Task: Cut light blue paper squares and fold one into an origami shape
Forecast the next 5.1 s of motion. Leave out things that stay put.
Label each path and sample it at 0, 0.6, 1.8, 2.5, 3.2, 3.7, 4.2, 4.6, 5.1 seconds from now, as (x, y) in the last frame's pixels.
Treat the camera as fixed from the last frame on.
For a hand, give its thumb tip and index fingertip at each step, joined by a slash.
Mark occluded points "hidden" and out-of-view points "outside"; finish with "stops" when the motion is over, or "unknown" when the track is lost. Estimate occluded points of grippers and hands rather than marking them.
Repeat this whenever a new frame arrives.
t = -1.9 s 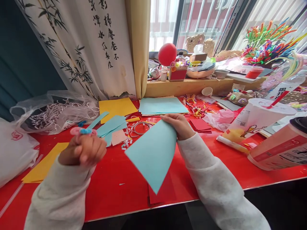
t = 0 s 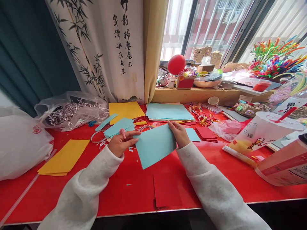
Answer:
light blue paper sheet: (155, 145) (150, 145) (157, 171) (142, 129) (156, 143) (155, 167) (141, 180) (146, 178) (141, 181)
left hand: (139, 139)/(139, 133) (149, 155)/(142, 126) (144, 146)/(146, 134) (128, 127)/(125, 126) (136, 137)/(136, 135) (146, 146)/(147, 142) (150, 153)/(145, 153) (148, 154)/(142, 154) (147, 152)/(140, 155)
right hand: (168, 122)/(166, 126) (155, 133)/(160, 138) (158, 137)/(164, 140) (191, 125)/(184, 128) (188, 118)/(165, 131) (157, 137)/(158, 143) (147, 150)/(152, 152) (159, 133)/(161, 138) (147, 149)/(150, 151)

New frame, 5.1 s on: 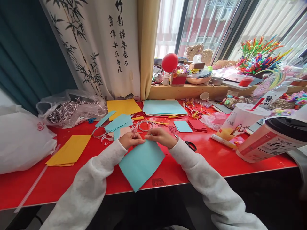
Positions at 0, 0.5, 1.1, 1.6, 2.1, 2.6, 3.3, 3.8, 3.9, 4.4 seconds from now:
light blue paper sheet: (141, 164) (170, 125) (144, 163) (151, 153) (157, 133) (145, 133) (148, 140) (151, 149) (145, 155) (149, 152)
left hand: (146, 140)/(140, 144) (137, 145)/(136, 147) (147, 140)/(144, 125) (148, 140)/(146, 129) (141, 133)/(140, 121) (136, 127)/(134, 120) (150, 143)/(141, 117) (130, 130)/(133, 124) (133, 133)/(137, 127) (133, 130)/(134, 124)
right hand: (146, 138)/(148, 140) (180, 112)/(181, 117) (147, 134)/(150, 137) (156, 126)/(158, 130) (168, 116)/(169, 121) (158, 127)/(158, 129) (148, 136)/(152, 141) (166, 125)/(165, 127) (161, 131)/(156, 126) (153, 127)/(148, 129)

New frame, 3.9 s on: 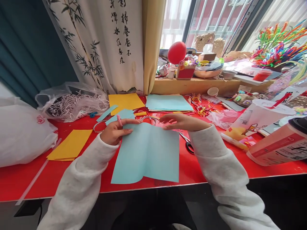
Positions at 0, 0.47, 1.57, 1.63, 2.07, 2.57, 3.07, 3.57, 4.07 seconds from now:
light blue paper sheet: (146, 153) (150, 151) (151, 160) (151, 160) (143, 169) (141, 176) (142, 175) (143, 172) (148, 182)
left hand: (134, 130)/(138, 123) (134, 127)/(135, 120) (151, 135)/(148, 135) (151, 135)/(148, 134) (143, 138)/(142, 140) (142, 168)/(144, 147) (126, 180)/(143, 160) (132, 197)/(145, 178) (142, 148)/(144, 147)
right hand: (164, 129)/(159, 123) (156, 124)/(150, 126) (152, 133)/(150, 136) (152, 133)/(150, 137) (154, 140)/(152, 142) (151, 214)/(143, 189) (155, 196)/(143, 188) (164, 187)/(152, 182) (151, 142)/(149, 145)

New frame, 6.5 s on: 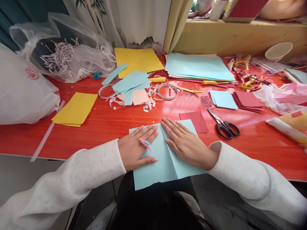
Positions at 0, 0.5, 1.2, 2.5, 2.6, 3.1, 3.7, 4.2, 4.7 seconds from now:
light blue paper sheet: (167, 155) (168, 156) (168, 156) (166, 142) (166, 142) (166, 143) hidden hidden (166, 145)
left hand: (158, 162)/(159, 133) (161, 162)/(160, 133) (161, 162)/(159, 133) (162, 143)/(157, 119) (165, 150)/(159, 124) (165, 149)/(158, 124) unknown

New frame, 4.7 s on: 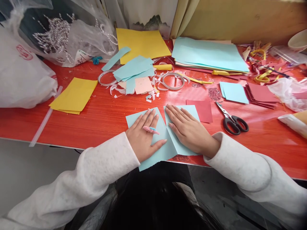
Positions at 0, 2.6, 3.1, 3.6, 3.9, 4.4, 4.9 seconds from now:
light blue paper sheet: (168, 137) (128, 101) (162, 126) (192, 141) (191, 144) (185, 131) (188, 124)
light blue half sheet: hidden (113, 140) (120, 121) stops
red paper square: (202, 110) (202, 110) (202, 110) (202, 110) (206, 106) (197, 123) (189, 129)
left hand: (166, 141)/(159, 115) (109, 117)/(85, 87) (151, 141)/(145, 127) (170, 160)/(179, 147) (173, 163)/(178, 148) (177, 160)/(178, 140) (181, 157)/(182, 131)

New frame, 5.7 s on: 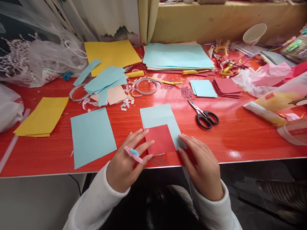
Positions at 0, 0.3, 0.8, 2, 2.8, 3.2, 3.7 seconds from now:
light blue paper sheet: (161, 125) (160, 124) (165, 132) (164, 134) (152, 140) (153, 142) (156, 150)
red paper square: (160, 140) (160, 141) (160, 151) (165, 157) (156, 126) (153, 130) (152, 128)
left hand: (147, 155)/(154, 142) (152, 160)/(154, 140) (153, 179)/(160, 162) (152, 165)/(158, 162) (146, 139)/(150, 134) (143, 121)/(136, 113) (150, 120)/(154, 120)
right hand: (183, 151)/(181, 137) (178, 157)/(175, 143) (174, 168)/(171, 158) (192, 138)/(179, 131) (158, 119)/(157, 126) (160, 121)/(170, 130) (157, 122)/(168, 130)

